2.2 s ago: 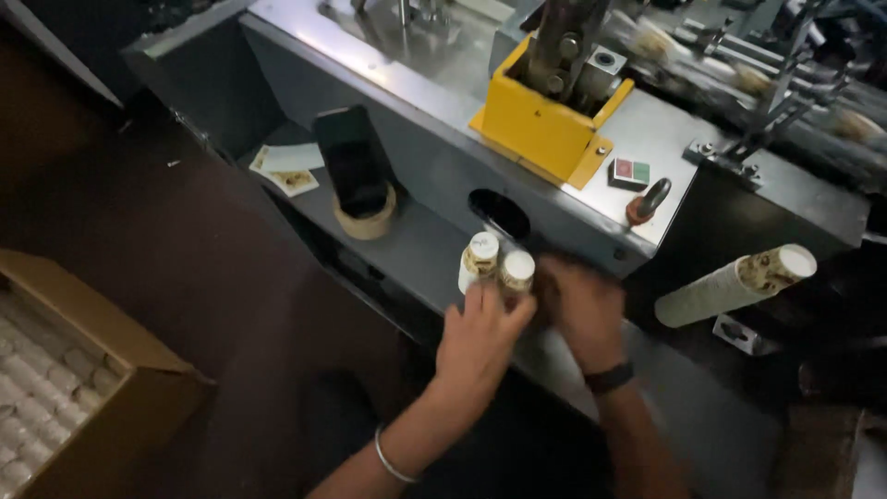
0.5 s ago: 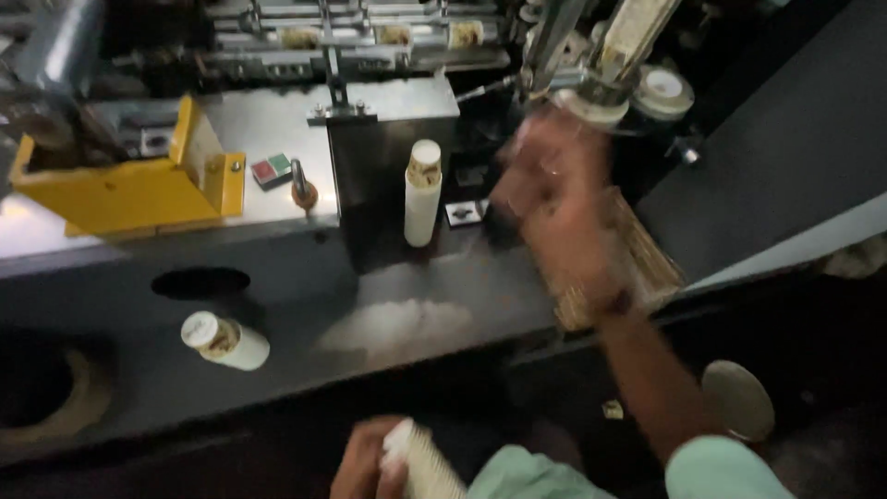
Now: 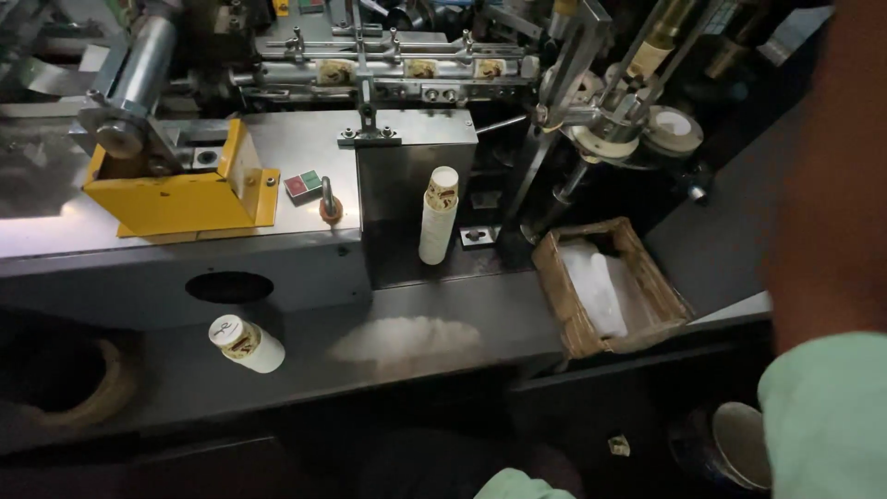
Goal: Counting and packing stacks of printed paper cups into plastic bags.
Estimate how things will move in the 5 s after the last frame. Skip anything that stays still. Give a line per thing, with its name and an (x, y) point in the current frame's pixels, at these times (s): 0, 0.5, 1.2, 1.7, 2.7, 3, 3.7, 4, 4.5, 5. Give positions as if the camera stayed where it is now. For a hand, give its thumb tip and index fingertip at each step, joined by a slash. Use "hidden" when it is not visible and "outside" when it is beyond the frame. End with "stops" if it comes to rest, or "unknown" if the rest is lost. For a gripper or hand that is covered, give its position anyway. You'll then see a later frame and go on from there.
stack of printed paper cups: hidden (341, 359) (268, 327) (255, 320) (237, 361) stops
tall stack of printed paper cups: (438, 218) (438, 218) (438, 218) (438, 218) (438, 218) (438, 218) (358, 263) (320, 273) (346, 328) (350, 335)
stack of printed paper cups: hidden hidden hidden hidden (335, 250) (318, 338) (289, 357) (288, 359) (297, 345) (297, 345)
right hand: (553, 119)/(573, 79) (403, 461)/(357, 404) (252, 361)/(231, 315) (251, 360)/(235, 323) (281, 373)/(267, 317) (341, 291)/(350, 245) (283, 334)/(274, 287) (263, 358)/(249, 312) (312, 365)/(311, 308) (370, 342)/(367, 308)

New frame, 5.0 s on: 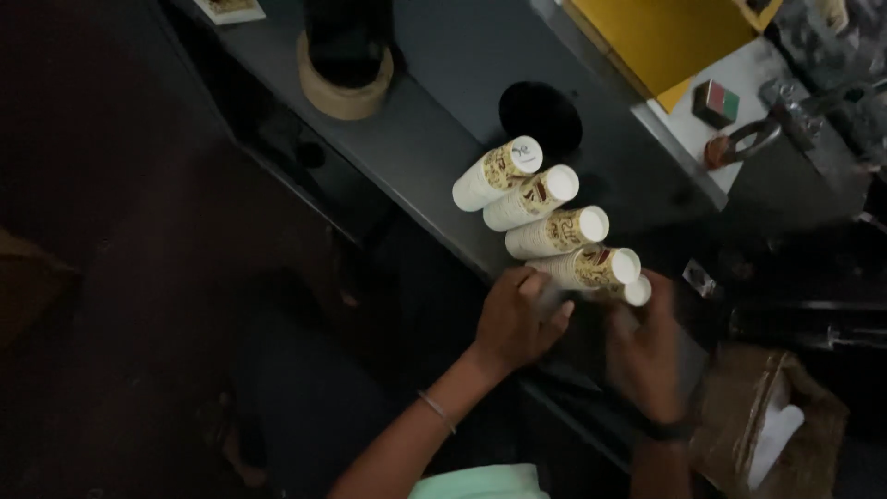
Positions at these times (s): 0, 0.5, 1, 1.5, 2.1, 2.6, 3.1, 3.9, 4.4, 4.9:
short stack of printed paper cups: (621, 291) (606, 299) (606, 299) (606, 299) (717, 299) (776, 293) (703, 277) (670, 307) (697, 298) (679, 275)
single printed paper cup: hidden hidden hidden hidden hidden (665, 258) (623, 279) (635, 336) hidden hidden
left hand: (567, 311)/(546, 278) (570, 302)/(566, 266) (566, 297)/(553, 263) (568, 295)/(551, 262) (590, 298)/(559, 267) (581, 290)/(554, 255) (604, 328)/(585, 301) (617, 345)/(610, 300) (620, 342)/(605, 320) (563, 300)/(547, 269)
right hand: (611, 299)/(638, 271) (605, 288)/(653, 245) (583, 240)/(604, 223) (658, 279)/(667, 257) (624, 292)/(649, 261) (661, 280)/(691, 263) (696, 276)/(722, 269) (668, 306)/(669, 282) (666, 300)/(689, 286) (551, 293)/(598, 252)

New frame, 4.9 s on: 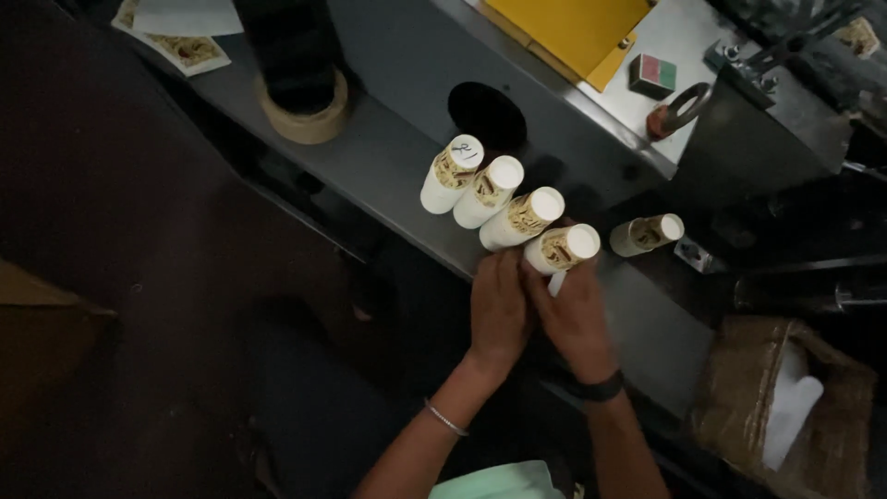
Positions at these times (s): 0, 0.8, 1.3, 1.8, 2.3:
few nested printed paper cups: hidden hidden (650, 263) (671, 218) (658, 218)
left hand: (539, 275)/(517, 246) (525, 286)/(519, 257) (530, 285)/(520, 262) (529, 286)/(521, 263) (521, 286)/(517, 264)
right hand: (526, 269)/(568, 223) (555, 295)/(581, 258) (635, 277)/(659, 248) (656, 224)/(684, 208) (558, 298)/(580, 270)

